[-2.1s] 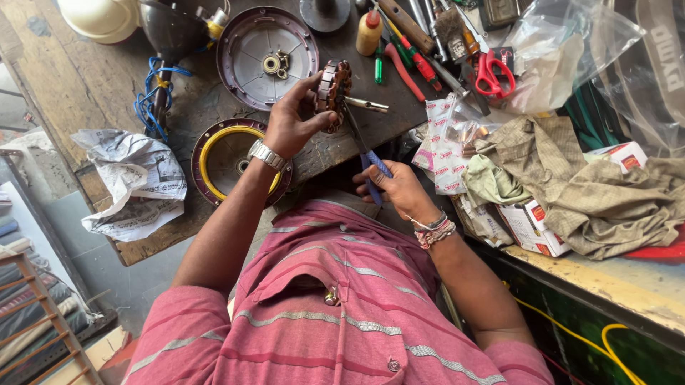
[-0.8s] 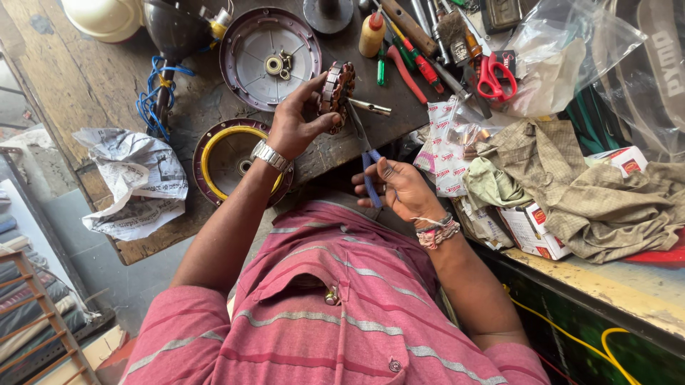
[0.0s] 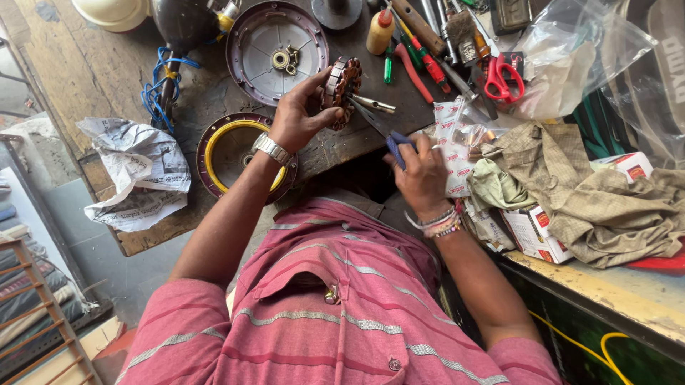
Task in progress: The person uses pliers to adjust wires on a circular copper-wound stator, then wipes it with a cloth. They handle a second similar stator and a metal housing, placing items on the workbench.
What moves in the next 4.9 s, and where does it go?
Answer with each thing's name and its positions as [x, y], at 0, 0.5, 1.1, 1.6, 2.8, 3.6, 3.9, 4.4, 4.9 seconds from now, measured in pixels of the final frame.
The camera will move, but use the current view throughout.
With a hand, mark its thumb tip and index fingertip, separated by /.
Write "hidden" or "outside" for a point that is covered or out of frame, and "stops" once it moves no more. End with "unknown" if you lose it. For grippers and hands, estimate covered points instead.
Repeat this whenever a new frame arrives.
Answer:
blue-handled long-nose pliers: [390, 135] [366, 152] [369, 143] [396, 126] [394, 130] [386, 138] [397, 123] [372, 148] [387, 140]
left hand: [340, 115]/[330, 69] [346, 122]/[331, 73] [346, 115]/[334, 69] [352, 112]/[343, 64] [350, 112]/[342, 63] [349, 118]/[340, 68] stops
right hand: [388, 160]/[400, 151] [386, 157]/[369, 170] [372, 152]/[365, 157] [416, 138]/[410, 110] [388, 155]/[408, 146] [379, 159]/[397, 155] [412, 136]/[415, 134] [388, 156]/[367, 168] [379, 161]/[394, 157]

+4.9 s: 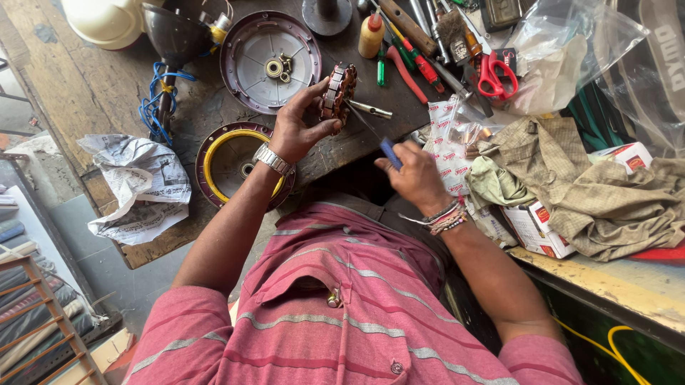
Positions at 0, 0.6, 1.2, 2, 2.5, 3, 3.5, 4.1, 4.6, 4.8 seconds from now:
blue-handled long-nose pliers: [383, 143] [370, 157] [373, 152] [368, 162] [387, 156] [378, 159] [376, 159] [362, 151] [364, 151] [368, 151]
left hand: [340, 127]/[328, 78] [332, 118]/[319, 75] [336, 125]/[325, 79] [340, 128]/[331, 83] [344, 132]/[336, 87] [341, 137]/[335, 91] [344, 142]/[338, 96] [339, 130]/[325, 87] stops
right hand: [376, 164]/[391, 160] [373, 174]/[368, 180] [368, 172]/[379, 178] [370, 176]/[366, 181] [400, 169]/[383, 180] [396, 164]/[381, 182] [396, 160]/[381, 179] [392, 146]/[369, 171] [387, 163]/[355, 168] [393, 164]/[360, 174]

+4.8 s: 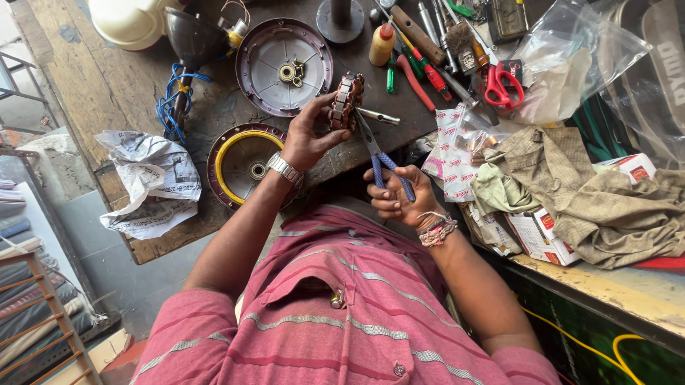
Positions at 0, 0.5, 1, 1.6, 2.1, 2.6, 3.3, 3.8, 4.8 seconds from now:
blue-handled long-nose pliers: [377, 156] [392, 147] [390, 146] [379, 153] [392, 129] [375, 150] [372, 153] [373, 156] [381, 150]
left hand: [348, 136]/[338, 94] [354, 134]/[347, 90] [351, 123]/[338, 86] [355, 137]/[347, 92] [345, 122]/[330, 89] [349, 132]/[339, 91] stops
right hand: [401, 169]/[368, 178] [398, 176]/[409, 143] [397, 170]/[406, 150] [397, 163]/[387, 171] [399, 149]/[412, 135] [399, 157]/[378, 169] [373, 167]/[371, 174] [370, 170]/[368, 176] [376, 166]/[388, 163]

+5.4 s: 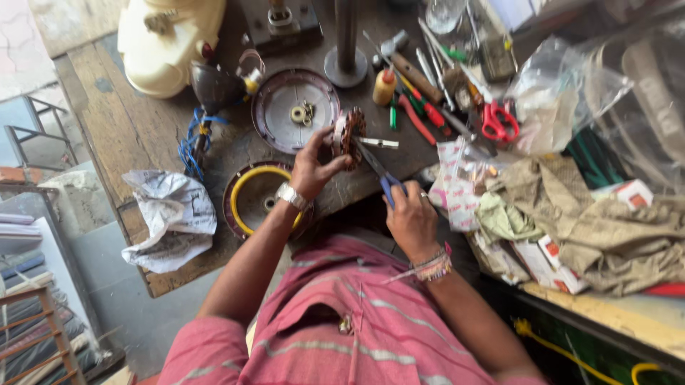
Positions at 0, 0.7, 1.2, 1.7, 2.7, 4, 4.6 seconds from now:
copper-wound stator with shaft: [348, 137] [350, 134] [343, 133] [340, 137] [288, 122] [358, 143] [358, 143]
blue-handled long-nose pliers: [384, 178] [389, 176] [386, 193] [412, 177] [407, 146] stops
left hand: [350, 158]/[336, 126] [351, 158]/[338, 124] [337, 149]/[325, 119] [322, 147]/[319, 130] [264, 142]/[260, 119] [345, 157]/[345, 150] [346, 165]/[344, 138]
right hand: [376, 196]/[385, 192] [385, 201]/[395, 199] [383, 216]/[391, 211] [410, 203]/[422, 195] [324, 166]/[321, 145] [360, 175]/[377, 135] [360, 172]/[377, 134]

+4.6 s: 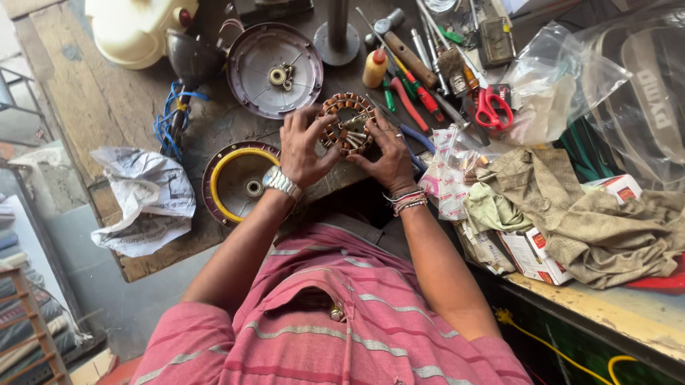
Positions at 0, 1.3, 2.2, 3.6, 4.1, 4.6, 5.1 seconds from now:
left hand: [334, 147]/[333, 119] [336, 128]/[336, 112] [339, 123]/[340, 113] [339, 120]/[344, 109] [330, 119]/[333, 113] [332, 142]/[333, 140] [343, 168]/[345, 162]

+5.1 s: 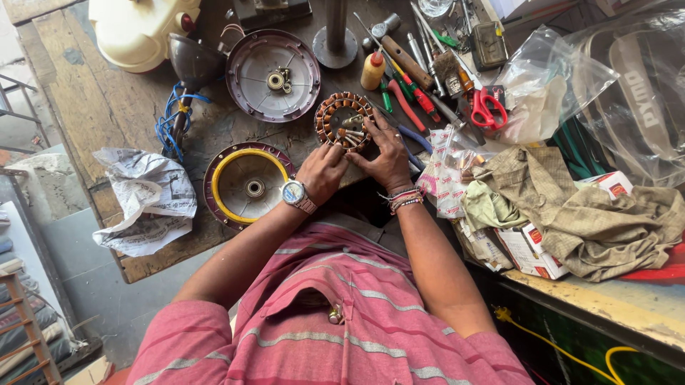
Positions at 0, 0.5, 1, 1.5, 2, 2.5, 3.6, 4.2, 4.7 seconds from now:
beige checked cloth: [583, 215] [583, 215] [580, 216] [357, 203] [369, 183] [385, 99] [395, 122] [552, 202] [552, 202]
left hand: [342, 168]/[343, 163] [338, 169]/[343, 152] [348, 154]/[367, 140] [368, 198]/[375, 193] [362, 178]/[373, 168] [321, 127]/[317, 119] [329, 137]/[321, 128] [330, 133]/[323, 124] [327, 123]/[327, 123]
right hand: [348, 154]/[367, 118] [408, 159]/[421, 138] [544, 185]/[547, 171] [361, 212]/[365, 175] [385, 181]/[381, 160] [341, 112]/[341, 113] [386, 130]/[393, 115] [407, 137]/[420, 114] [349, 112]/[357, 106]

